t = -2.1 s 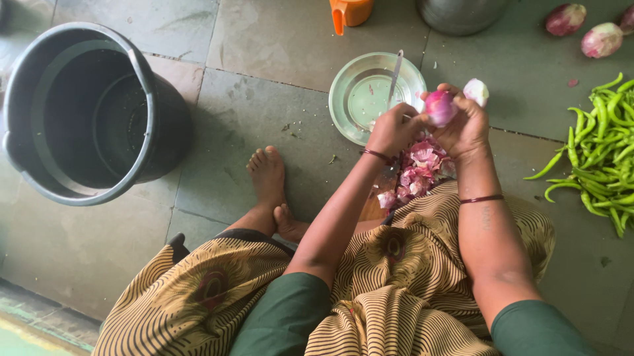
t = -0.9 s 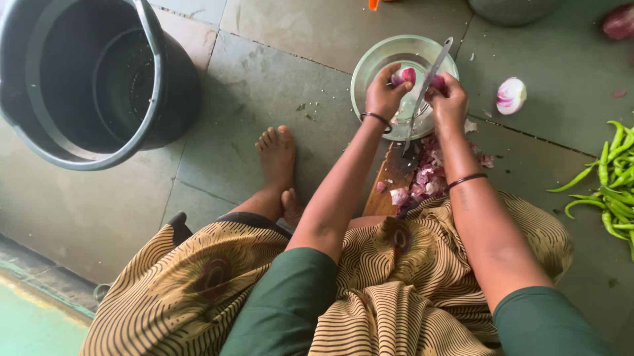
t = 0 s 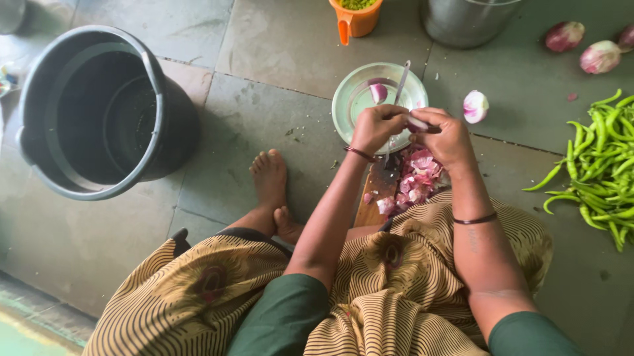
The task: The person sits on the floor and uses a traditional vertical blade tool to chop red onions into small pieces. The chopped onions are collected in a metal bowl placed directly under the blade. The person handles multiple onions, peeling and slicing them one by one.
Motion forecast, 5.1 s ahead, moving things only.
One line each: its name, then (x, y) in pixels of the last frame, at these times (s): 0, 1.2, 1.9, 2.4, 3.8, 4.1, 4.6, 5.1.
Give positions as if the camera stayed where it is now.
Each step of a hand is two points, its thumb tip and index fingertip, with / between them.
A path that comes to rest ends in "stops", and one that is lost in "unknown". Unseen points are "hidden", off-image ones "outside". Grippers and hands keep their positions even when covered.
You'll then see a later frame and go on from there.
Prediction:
peeled red onion piece: (418, 123) (421, 115) (397, 118) (394, 115) (395, 125) (400, 121) (397, 121) (394, 119)
left hand: (403, 117)/(405, 112) (399, 120)/(399, 120) (396, 123)/(393, 109) (392, 120)/(389, 108) (388, 127)/(387, 127) (389, 125)/(385, 121) (390, 123)/(386, 126) (391, 122)/(387, 125)
right hand: (411, 137)/(412, 112) (424, 113)/(432, 106) (398, 122)/(397, 115) (391, 120)/(397, 110) (398, 128)/(398, 115) (401, 124)/(402, 111) (398, 123)/(397, 113) (396, 120)/(394, 110)

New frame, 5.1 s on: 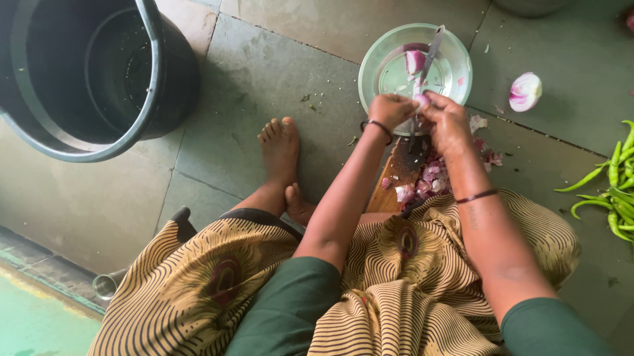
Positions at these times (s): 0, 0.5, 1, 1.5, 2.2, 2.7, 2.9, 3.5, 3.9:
left hand: (416, 103)/(412, 105) (412, 111)/(413, 111) (415, 98)/(406, 87) (420, 108)/(415, 109) (416, 111)/(415, 109) (411, 103)/(410, 95) (416, 109)/(412, 108) (419, 111)/(417, 109) (413, 94)/(412, 86)
right hand: (425, 104)/(423, 91) (424, 113)/(424, 100) (431, 101)/(435, 87) (430, 105)/(427, 96) (425, 108)/(424, 99) (436, 100)/(439, 87) (426, 109)/(429, 99) (427, 108)/(428, 103) (431, 96)/(430, 91)

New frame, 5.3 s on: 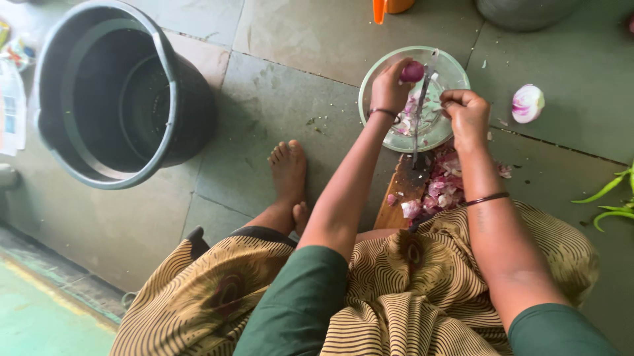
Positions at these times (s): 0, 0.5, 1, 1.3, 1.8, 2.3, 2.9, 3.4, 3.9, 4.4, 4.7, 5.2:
red onion quarter: (412, 71) (419, 107) (425, 107) (419, 112) (413, 116) (424, 118) (426, 117) (427, 119) (425, 125) (416, 123) (413, 124) (408, 124)
left hand: (413, 83)/(411, 56) (411, 114)/(413, 100) (409, 113)/(411, 102) (411, 118)/(410, 111) (412, 115)/(402, 108) (429, 116)/(422, 108) (431, 113)/(424, 113) (433, 109)/(426, 124) (425, 130)/(419, 116) (418, 118)/(412, 124) (419, 126)/(411, 116) (402, 109)/(405, 117)
right hand: (445, 102)/(443, 95) (424, 117)/(433, 90) (429, 114)/(432, 96) (417, 119)/(420, 103) (419, 115)/(413, 115) (423, 120)/(424, 113) (423, 120)/(425, 117) (429, 114)/(435, 111) (421, 133)/(426, 123) (419, 124)/(421, 119) (414, 134)/(418, 123) (418, 123)/(424, 113)

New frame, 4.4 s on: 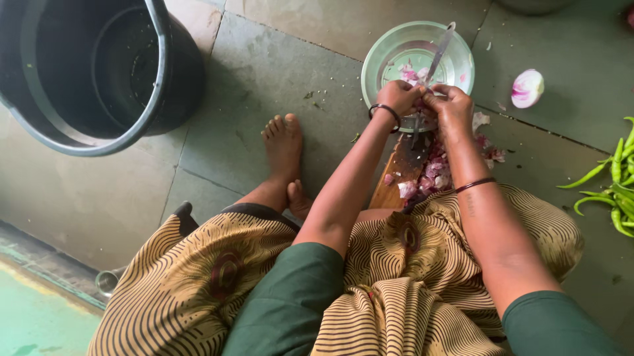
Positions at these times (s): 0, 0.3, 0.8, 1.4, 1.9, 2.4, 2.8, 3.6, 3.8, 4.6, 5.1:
red onion quarter: (423, 94) (420, 95) (414, 94) (426, 89) (439, 87) (429, 89) (424, 93) (426, 91) (421, 98) (419, 98) (429, 81)
left hand: (424, 90)/(416, 97) (424, 98)/(416, 88) (409, 79)/(410, 88) (417, 94)/(416, 89) (414, 92)/(413, 87) (420, 92)/(416, 91) (413, 96)/(413, 96) (415, 95)/(414, 100) (418, 98)/(415, 104) (416, 101)/(414, 104) (427, 83)/(422, 72)
right hand: (427, 94)/(429, 89) (421, 104)/(426, 93) (426, 93)/(432, 83) (430, 96)/(430, 80) (439, 98)/(449, 74) (434, 90)/(433, 78) (428, 96)/(428, 83) (429, 96)/(429, 82) (425, 102)/(424, 89) (424, 102)/(423, 92) (435, 82)/(437, 69)

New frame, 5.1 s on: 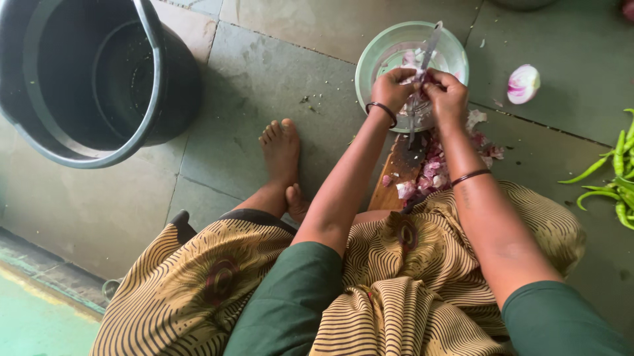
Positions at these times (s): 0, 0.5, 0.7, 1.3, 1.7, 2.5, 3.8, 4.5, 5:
red onion quarter: (420, 81) (417, 98) (422, 94) (426, 97) (430, 96) (426, 95) (424, 85) hidden hidden
left hand: (418, 83)/(413, 72) (413, 101)/(413, 101) (417, 98)/(412, 96) (421, 101)/(419, 99) (422, 100)/(420, 95) (426, 98)/(423, 92) (411, 87)/(415, 75) (379, 59)/(382, 52) (387, 49)/(383, 62)
right hand: (426, 82)/(428, 69) (415, 103)/(418, 85) (421, 98)/(424, 83) (422, 105)/(424, 90) (425, 102)/(427, 91) (423, 100)/(425, 93) (433, 87)/(432, 78) (450, 84)/(452, 77) (376, 186)/(371, 173)

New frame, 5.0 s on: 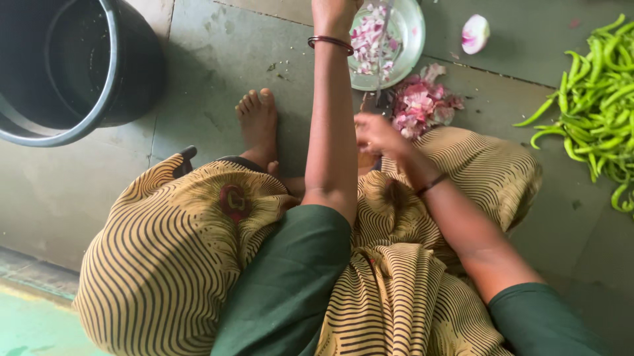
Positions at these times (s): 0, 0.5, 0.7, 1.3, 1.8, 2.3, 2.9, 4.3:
white and purple onion half: (474, 34) (474, 34) (474, 34) (474, 34) (478, 23) (436, 31) (433, 21) (421, 23)
right hand: (356, 130)/(350, 120) (466, 99)/(470, 90) (474, 104)/(480, 94) (481, 68)/(487, 60) (475, 24)/(492, 12) (437, 38)/(445, 15) (449, 21)/(450, 10) (448, 15)/(419, 15)

